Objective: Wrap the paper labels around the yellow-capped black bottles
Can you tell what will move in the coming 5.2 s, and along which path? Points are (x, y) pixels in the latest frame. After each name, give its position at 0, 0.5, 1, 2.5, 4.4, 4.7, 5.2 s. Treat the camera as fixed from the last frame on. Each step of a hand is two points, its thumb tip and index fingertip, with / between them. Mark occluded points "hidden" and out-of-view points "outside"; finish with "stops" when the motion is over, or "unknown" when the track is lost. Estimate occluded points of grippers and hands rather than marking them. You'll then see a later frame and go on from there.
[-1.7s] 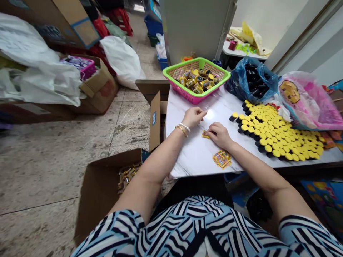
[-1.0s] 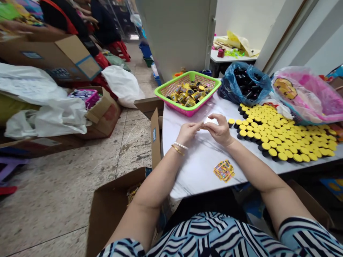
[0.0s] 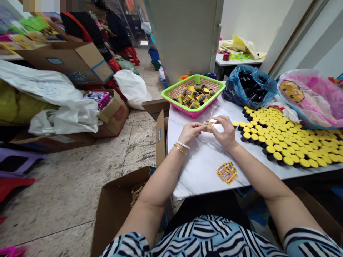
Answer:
yellow printed label sleeve: (208, 126) (209, 128) (208, 126) (213, 123) (197, 134) (204, 128) (208, 129)
yellow-capped black bottle: (235, 126) (228, 123) (220, 120) (218, 123) (200, 133) (206, 128) (210, 131)
left hand: (208, 126)/(205, 129) (209, 125)/(209, 128) (206, 124)/(204, 124) (208, 123)/(205, 119) unknown
right hand: (211, 128)/(213, 120) (226, 126)/(225, 122) (223, 122)/(222, 116) (215, 128)/(221, 122) (200, 139)/(199, 133) (205, 132)/(209, 125) (213, 134)/(215, 130)

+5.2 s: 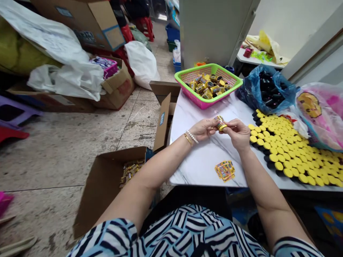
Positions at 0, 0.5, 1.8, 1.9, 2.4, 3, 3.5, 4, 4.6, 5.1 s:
yellow printed label sleeve: hidden hidden hidden hidden hidden hidden hidden hidden (233, 166) (225, 130)
yellow-capped black bottle: hidden hidden hidden hidden hidden hidden hidden (249, 125) (232, 125) (232, 125)
left hand: (222, 122)/(222, 124) (225, 126)/(221, 130) (223, 119)/(220, 129) (224, 120)/(219, 129) (221, 119)/(219, 126) (217, 117)/(215, 124) (223, 120)/(220, 126) (227, 166)/(234, 162) (238, 166)/(236, 166) (227, 126)/(225, 125)
right hand: (224, 129)/(226, 125) (223, 131)/(224, 125) (224, 128)/(224, 126) (225, 128)/(225, 127) (223, 128)/(222, 122) (219, 125)/(220, 122) (232, 93)/(235, 91) (240, 123)/(246, 124) (231, 128)/(229, 120) (226, 127)/(225, 129)

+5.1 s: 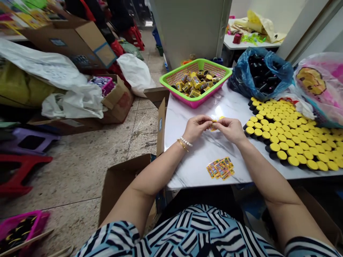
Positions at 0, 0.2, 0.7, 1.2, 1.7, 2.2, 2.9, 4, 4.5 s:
yellow printed label sleeve: (213, 126) (216, 121) (216, 119) (212, 120) (209, 119) (207, 118) (206, 118) (208, 117) (205, 123)
yellow-capped black bottle: (221, 119) (221, 119) (221, 119) (221, 119) (221, 119) (218, 119) (213, 116) (215, 118) (206, 125)
left hand: (214, 123)/(212, 122) (212, 121)/(209, 115) (210, 119)/(210, 122) (211, 120)/(209, 120) (208, 117)/(207, 118) (205, 119)/(205, 118) (203, 115)/(203, 116) (203, 113)/(202, 113) (209, 124)/(211, 119)
right hand: (213, 124)/(214, 125) (215, 120)/(215, 123) (218, 116)/(215, 120) (210, 122)/(210, 125) (221, 122)/(220, 113) (219, 119)/(223, 115) (218, 117)/(220, 112) (215, 121)/(221, 116) (211, 128)/(209, 121)

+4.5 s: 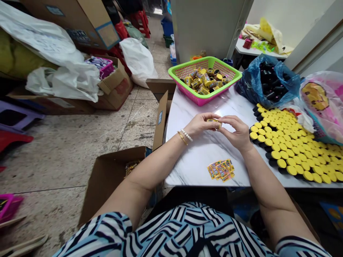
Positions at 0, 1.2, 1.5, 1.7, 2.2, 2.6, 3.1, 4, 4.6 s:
yellow-capped black bottle: hidden hidden hidden hidden hidden hidden (257, 129) (253, 132) (231, 131)
left hand: (219, 124)/(220, 119) (221, 123)/(218, 125) (218, 121)/(218, 125) (219, 121)/(218, 127) (220, 119)/(217, 128) (219, 117)/(217, 126) (204, 71)/(196, 66) unknown
right hand: (219, 128)/(219, 121) (220, 127)/(219, 119) (221, 129)/(223, 125) (220, 128)/(221, 123) (220, 128)/(221, 123) (217, 128)/(217, 118) (250, 126)/(255, 125) (251, 136)/(254, 131) (230, 132)/(227, 126)

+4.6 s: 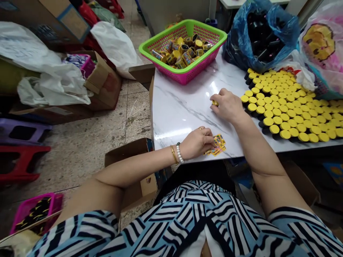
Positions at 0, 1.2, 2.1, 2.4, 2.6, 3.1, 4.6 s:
yellow printed label sleeve: (214, 142) (207, 92) (201, 97) (201, 97) (201, 98) (196, 96) (196, 96)
yellow-capped black bottle: (215, 104) hidden (210, 106) (210, 106) (210, 106) (210, 106) (205, 97)
left hand: (215, 145)/(214, 147) (197, 88)/(200, 94) (192, 90)/(194, 97) (196, 92)/(197, 97) (198, 96)/(196, 97) (196, 93)/(197, 96) (195, 89)/(194, 94)
right hand: (214, 105)/(211, 100) (202, 95)/(201, 100) (202, 92)/(208, 99) (202, 94)/(207, 100) (197, 99)/(203, 101) (211, 103)/(210, 93) (204, 100)/(210, 94)

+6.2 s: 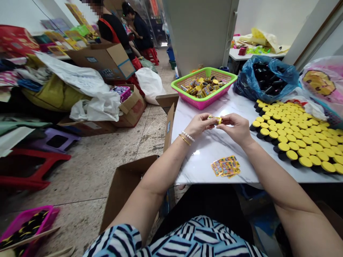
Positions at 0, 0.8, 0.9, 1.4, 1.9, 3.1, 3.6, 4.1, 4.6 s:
yellow printed label sleeve: (214, 120) (212, 120) (215, 119) (214, 128) (215, 122) hidden hidden hidden hidden
yellow-capped black bottle: (218, 121) (215, 121) (218, 121) (216, 129) (217, 124) hidden hidden hidden hidden
yellow printed label sleeve: hidden hidden hidden hidden hidden hidden (230, 163) (232, 164) (231, 144)
yellow-capped black bottle: hidden hidden hidden hidden hidden hidden (255, 128) (239, 127) (240, 127)
left hand: (218, 120)/(215, 121) (220, 121)/(218, 121) (221, 122)/(218, 125) (218, 119)/(218, 128) (217, 119)/(215, 123) unknown
right hand: (217, 127)/(221, 121) (216, 126)/(219, 120) (216, 127)/(218, 117) (217, 128)/(217, 123) (219, 123)/(219, 119) (238, 114)/(238, 111) (253, 125)/(255, 120) (235, 127)/(235, 123) (241, 115)/(241, 112)

